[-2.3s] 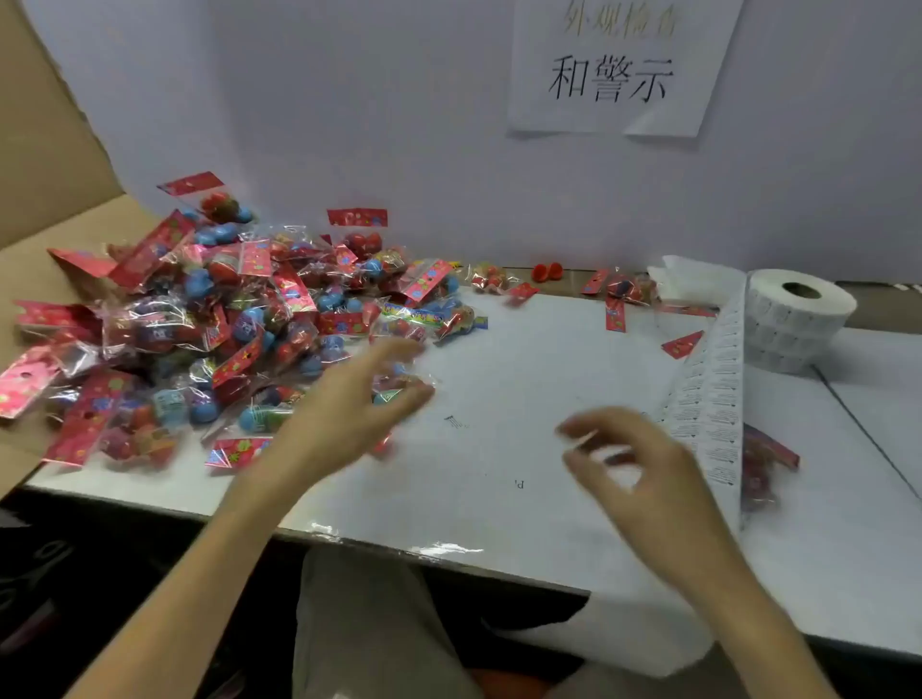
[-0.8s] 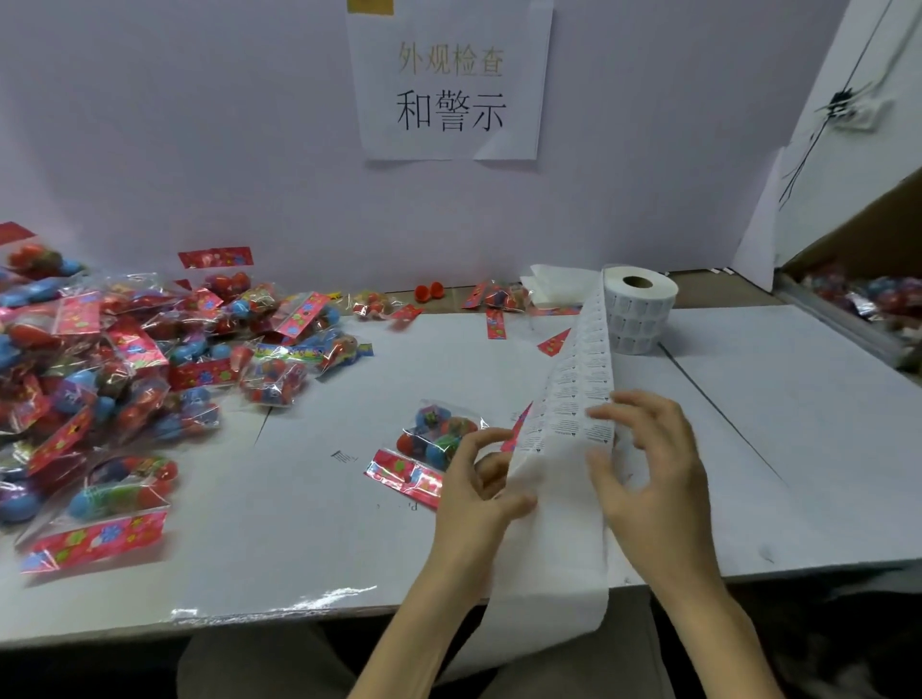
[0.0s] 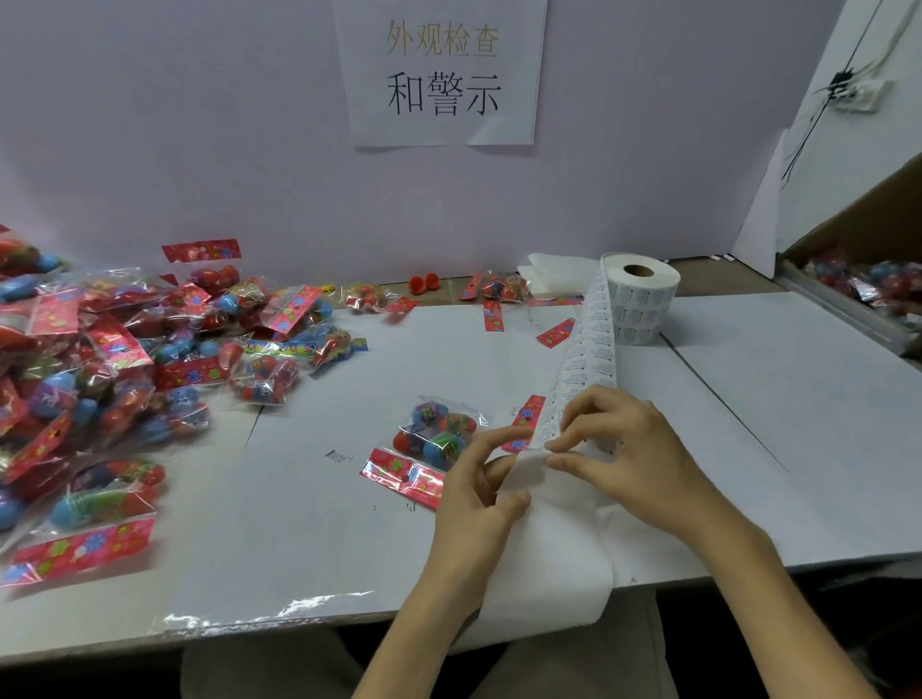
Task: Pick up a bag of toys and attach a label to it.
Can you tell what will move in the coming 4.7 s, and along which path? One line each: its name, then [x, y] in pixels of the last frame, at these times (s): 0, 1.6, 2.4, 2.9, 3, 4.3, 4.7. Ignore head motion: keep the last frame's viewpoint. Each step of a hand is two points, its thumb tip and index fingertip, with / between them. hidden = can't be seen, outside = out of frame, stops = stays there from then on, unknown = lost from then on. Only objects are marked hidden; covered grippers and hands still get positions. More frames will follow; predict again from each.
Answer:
clear bag of toy eggs with red header: [428, 447] [428, 447] [461, 483] [497, 612] [509, 537] [424, 534] [426, 540]
small white printed label: [545, 447] [530, 441] [562, 474] [556, 504] [555, 509] [502, 538] [505, 535]
left hand: [525, 499]/[534, 435] [501, 437]/[492, 401] [448, 433]/[476, 433] [432, 460]/[515, 514] [394, 435]/[496, 472] [481, 531]/[475, 498] [480, 531]/[479, 506]
right hand: [543, 463]/[548, 452] [528, 445]/[542, 445] [608, 501]/[573, 485] [527, 521]/[546, 421] [566, 482]/[588, 417] [510, 553]/[499, 551] [510, 544]/[506, 547]

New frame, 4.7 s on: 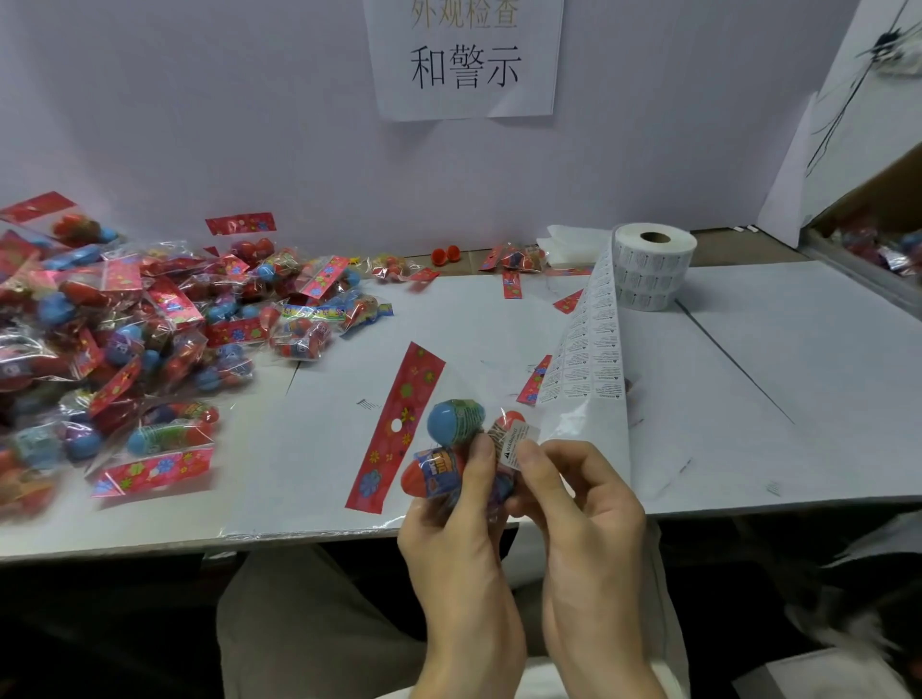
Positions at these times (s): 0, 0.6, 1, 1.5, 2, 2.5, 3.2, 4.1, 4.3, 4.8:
clear bag of toy eggs with red header: [448, 448] [450, 451] [441, 442] [468, 429] [469, 432] [448, 430] [465, 430] [476, 439] stops
small white printed label: [516, 445] [513, 448] [510, 454] [508, 465] [515, 477] [502, 467] [506, 468] [511, 483] [513, 482] [520, 481]
left hand: [494, 440]/[494, 425] [495, 445]/[488, 426] [491, 446]/[496, 439] [532, 452]/[495, 417] [500, 462]/[485, 423] [477, 451]/[459, 415] [517, 466]/[486, 417] [512, 476]/[495, 430] [510, 479]/[496, 434] [531, 513]/[498, 443]
right hand: [520, 448]/[518, 460] [518, 449]/[522, 467] [536, 447]/[533, 445] [527, 452]/[530, 443] [529, 451]/[525, 461] [484, 489]/[508, 444] [520, 452]/[522, 455] [525, 453]/[530, 470] [529, 450]/[526, 473] [532, 447]/[529, 475]

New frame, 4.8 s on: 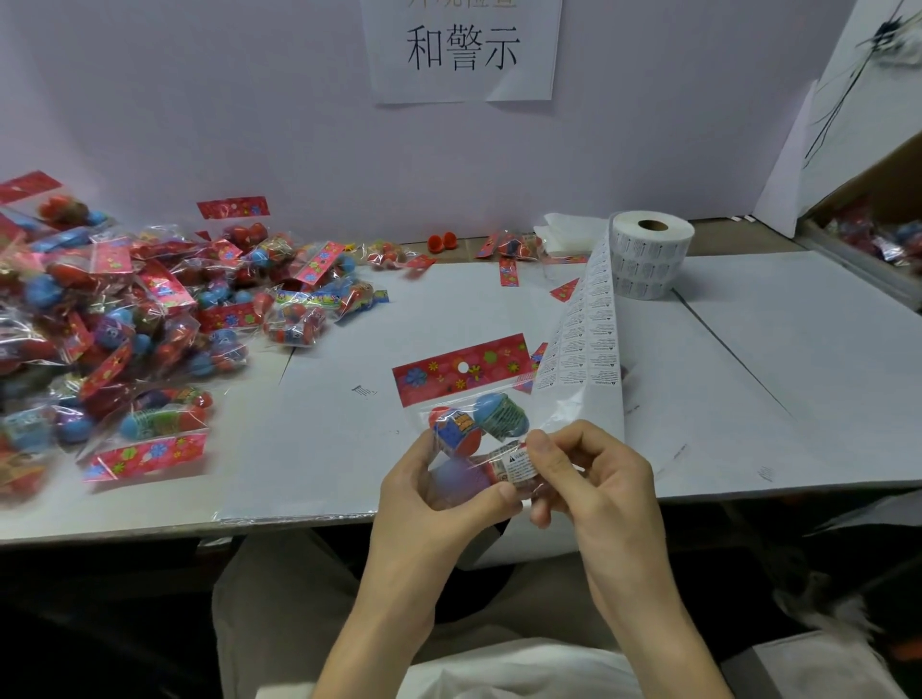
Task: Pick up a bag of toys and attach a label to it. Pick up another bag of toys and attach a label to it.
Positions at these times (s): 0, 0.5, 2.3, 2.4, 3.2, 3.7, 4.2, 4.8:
clear bag of toy eggs with blue header: [353, 295] [353, 295] [353, 295] [353, 295] [370, 280] [445, 278] [460, 320] [468, 311]
left hand: [526, 495]/[494, 426] [501, 460]/[486, 425] [450, 357]/[468, 354] [448, 350]/[459, 348] [373, 289]/[362, 277] [433, 268]/[438, 282] [443, 269]/[474, 312] [471, 319]/[466, 301]
right hand: [528, 430]/[525, 458] [522, 441]/[519, 459] [713, 235]/[697, 234] [665, 245]/[649, 243] [469, 283]/[456, 285] [481, 283]/[484, 248] [471, 293]/[467, 296] [473, 312]/[471, 295]

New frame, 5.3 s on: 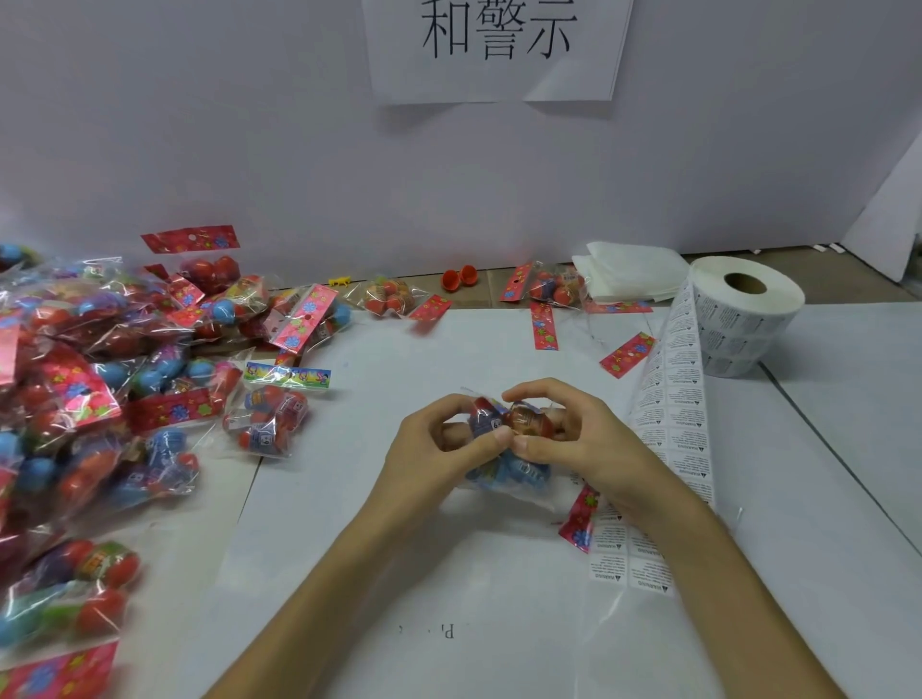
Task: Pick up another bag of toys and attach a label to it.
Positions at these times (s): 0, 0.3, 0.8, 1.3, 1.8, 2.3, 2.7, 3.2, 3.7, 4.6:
clear bag of toy eggs with blue header: [510, 447] [510, 448] [490, 442] [497, 453] [500, 456] [498, 462] [492, 460] [550, 409] [506, 427] [462, 441]
white label roll's trailing strip: [671, 435] [671, 435] [671, 435] [671, 435] [671, 435] [671, 435] [671, 435] [671, 435] [671, 435] [663, 468]
left hand: [512, 426]/[504, 415] [528, 473]/[515, 417] [488, 469]/[493, 415] [513, 456]/[502, 427] [509, 461]/[500, 432] [495, 427]/[500, 438] [474, 403]/[493, 419] [528, 434]/[510, 386] [498, 425]/[498, 402] [464, 405]/[432, 363]
right hand: [509, 444]/[504, 401] [516, 453]/[512, 400] [501, 420]/[501, 411] [514, 421]/[513, 421] [507, 423]/[501, 420] [505, 430]/[508, 407] [496, 439]/[500, 406] [546, 372]/[558, 360] [539, 373]/[536, 354] [646, 370]/[714, 335]

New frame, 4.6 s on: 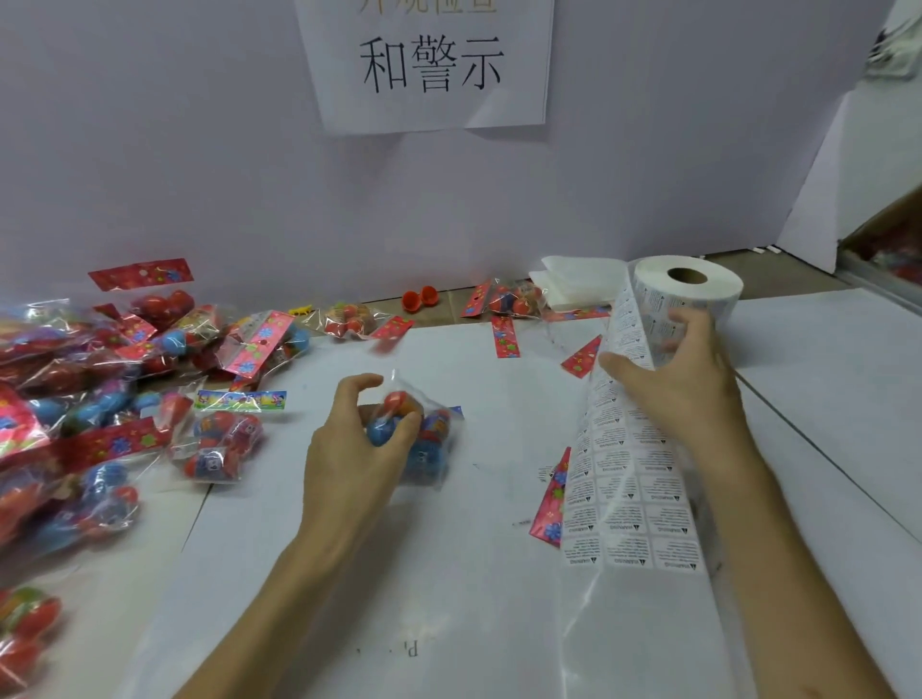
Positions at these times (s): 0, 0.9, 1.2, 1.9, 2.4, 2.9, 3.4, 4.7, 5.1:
clear bag of toy eggs with blue header: [412, 432] [384, 420] stops
white label roll's trailing strip: [628, 454] [535, 402] [512, 393] [509, 396] [537, 413] [606, 405] stops
small white printed label: hidden hidden hidden [507, 422] [549, 366] [506, 369] [472, 420] [469, 395] [479, 381]
left hand: [421, 408]/[387, 370] [509, 482]/[484, 399] [492, 454]/[466, 383] [486, 473]/[491, 385] [515, 505]/[511, 395] [465, 418]/[493, 420] [466, 412]/[469, 411] [460, 403]/[462, 404] [371, 381]/[393, 369]
right hand: [599, 358]/[660, 320] [555, 349]/[583, 302] [493, 412]/[500, 395] [500, 436]/[509, 428] [547, 362]/[556, 369] [516, 392]/[505, 336] [467, 436]/[456, 361] [478, 389]/[475, 384] [478, 377]/[489, 380]

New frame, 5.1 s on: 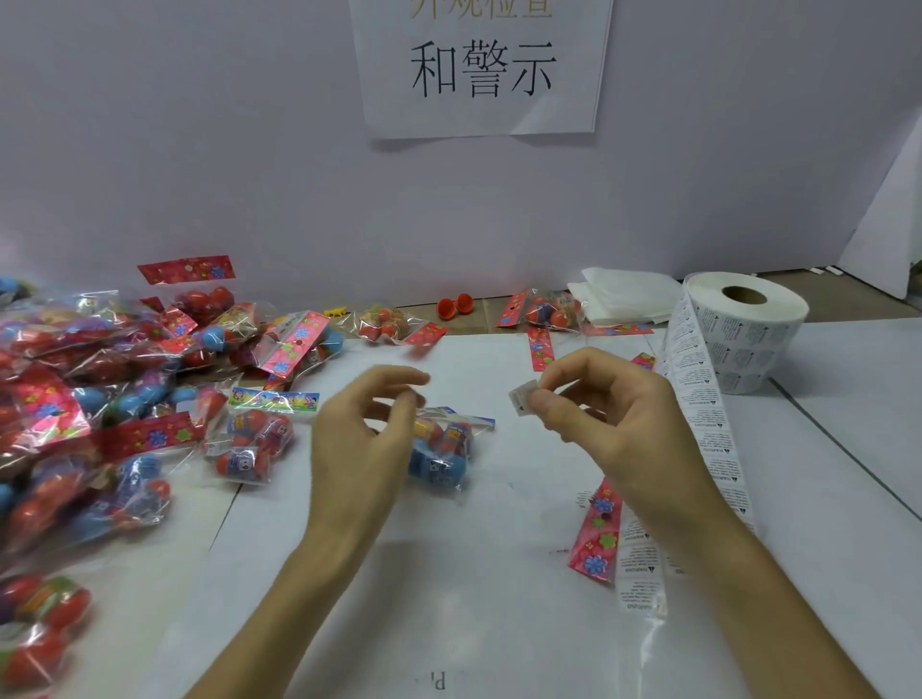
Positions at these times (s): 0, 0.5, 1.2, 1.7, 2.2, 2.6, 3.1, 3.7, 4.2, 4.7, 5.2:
clear bag of toy eggs with blue header: [439, 448] [445, 453] [438, 399] [454, 399] [458, 403] [458, 405] [449, 402] [458, 395] [455, 399] stops
small white printed label: [524, 398] [526, 380] [534, 370] [524, 397] [517, 400] [516, 402] [515, 403] [501, 413] stops
left hand: [408, 390]/[432, 379] [432, 424]/[414, 438] [475, 424]/[468, 379] [485, 416]/[482, 379] [490, 421]/[485, 392] [494, 425]/[492, 394] [487, 422]/[472, 385] [512, 424]/[485, 385] [485, 422]/[472, 387] [506, 449]/[474, 386] [492, 415]/[478, 387]
right hand: [524, 394]/[535, 397] [543, 383]/[535, 377] [550, 371]/[536, 371] [519, 392]/[518, 396] [520, 393]/[502, 395] [519, 394]/[499, 394] [519, 394]/[519, 424] [505, 397]/[501, 400] [516, 389]/[501, 411] [515, 388]/[504, 415] [515, 386]/[511, 419]

